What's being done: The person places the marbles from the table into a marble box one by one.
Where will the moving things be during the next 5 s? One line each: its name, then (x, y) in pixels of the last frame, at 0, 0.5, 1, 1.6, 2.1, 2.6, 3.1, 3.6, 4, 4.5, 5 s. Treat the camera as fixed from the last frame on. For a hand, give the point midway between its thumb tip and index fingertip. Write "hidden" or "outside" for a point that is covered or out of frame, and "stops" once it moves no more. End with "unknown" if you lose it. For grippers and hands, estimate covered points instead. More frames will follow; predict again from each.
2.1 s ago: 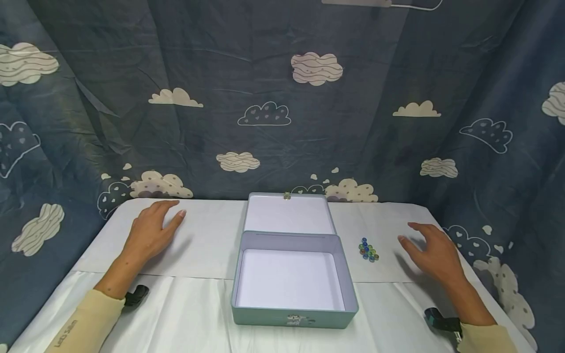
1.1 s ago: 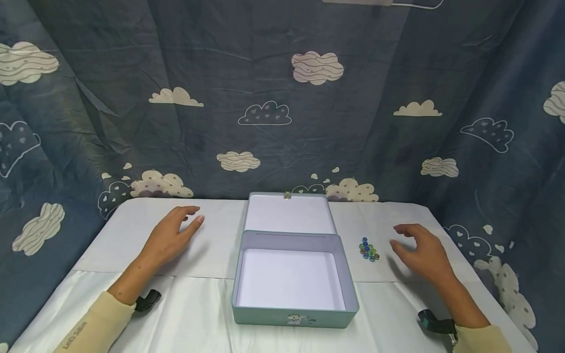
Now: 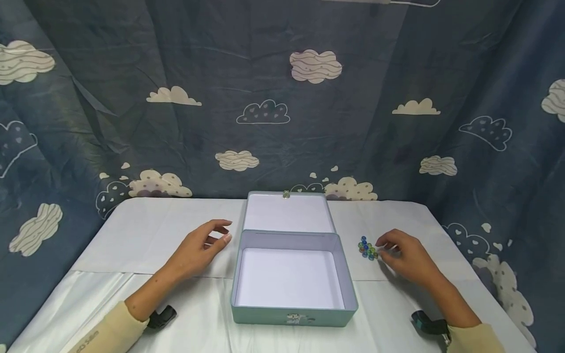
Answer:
dark multicolored glass marble: (376, 255) (376, 254) (376, 254) (375, 253) (371, 250) (365, 249) (356, 252) (346, 258) (280, 273) stops
left hand: (240, 229) (249, 239) stops
right hand: (385, 249) (382, 253) (382, 255) (382, 254) (379, 249) (372, 250) (363, 255) (354, 258) (351, 260) (361, 252) (372, 249)

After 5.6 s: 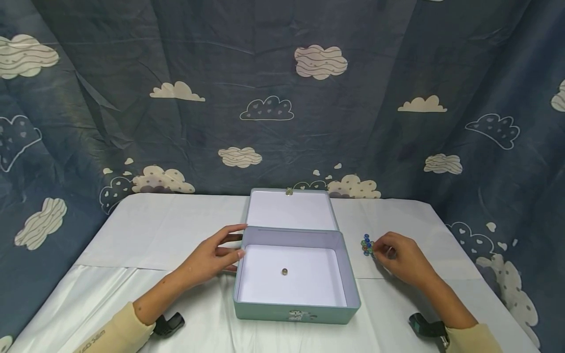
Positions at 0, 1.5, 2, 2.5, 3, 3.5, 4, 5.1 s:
light blue glass marble: (373, 253) (368, 251) (360, 251) (353, 253) (348, 254) (278, 289) stops
right hand: (382, 252) (374, 251) (365, 252) (359, 254) (355, 256) (357, 253) (368, 246) (377, 250)

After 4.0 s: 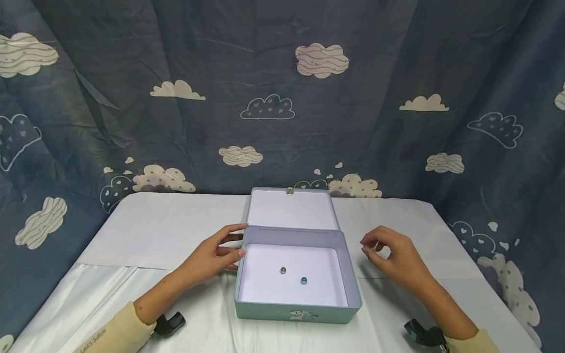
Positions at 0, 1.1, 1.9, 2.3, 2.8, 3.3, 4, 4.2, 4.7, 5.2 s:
green glass marble: hidden (373, 248) (373, 249) (372, 249) (368, 249) (361, 249) (352, 252) (351, 252) (349, 254) (289, 269)
right hand: (369, 246) (378, 249) (379, 252) (379, 252) (374, 250) (367, 249) (359, 252) stops

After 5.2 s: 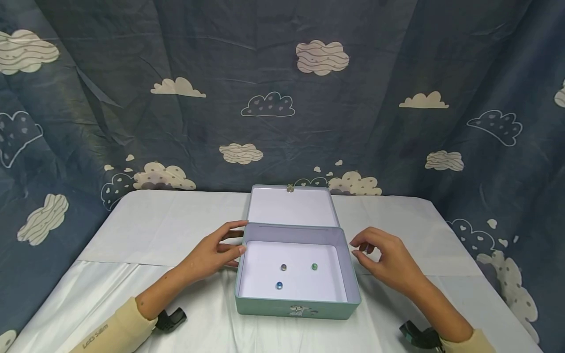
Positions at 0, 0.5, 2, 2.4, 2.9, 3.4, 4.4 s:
blue glass marble: hidden hidden (367, 250) (367, 250) (364, 248) (359, 248) (290, 260)
right hand: (360, 248) (368, 245) (374, 250) (374, 252) (372, 250) (365, 249) (356, 253)

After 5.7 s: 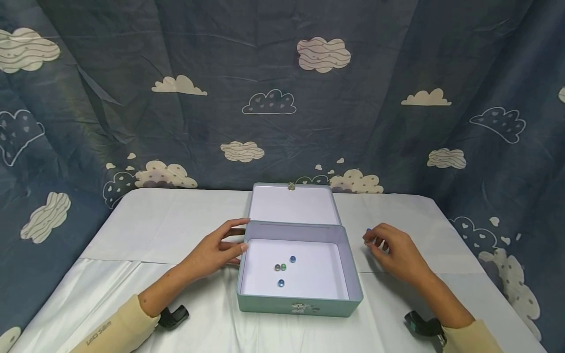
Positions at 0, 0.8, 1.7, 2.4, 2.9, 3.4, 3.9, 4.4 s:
red glass marble: hidden (367, 243) (365, 245) (357, 244) (352, 247) (290, 262) stops
right hand: (374, 242) (375, 245) (373, 248) (365, 245) (359, 248) (358, 248) (364, 243) (377, 237)

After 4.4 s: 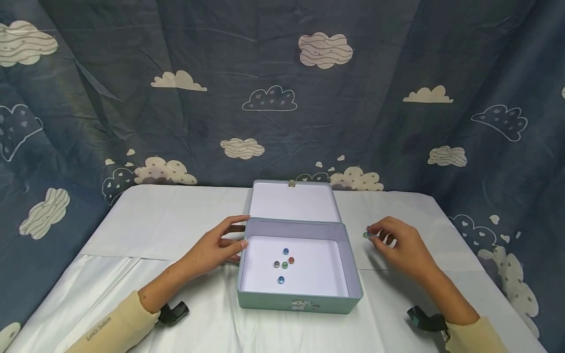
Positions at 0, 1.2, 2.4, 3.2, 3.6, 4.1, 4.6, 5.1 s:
yellow glass marble: hidden (377, 240) (370, 238) (354, 241) (350, 244) (318, 256) stops
right hand: (377, 234) (384, 241) (377, 239) (363, 242) (360, 245) (359, 245) (365, 239) (375, 234)

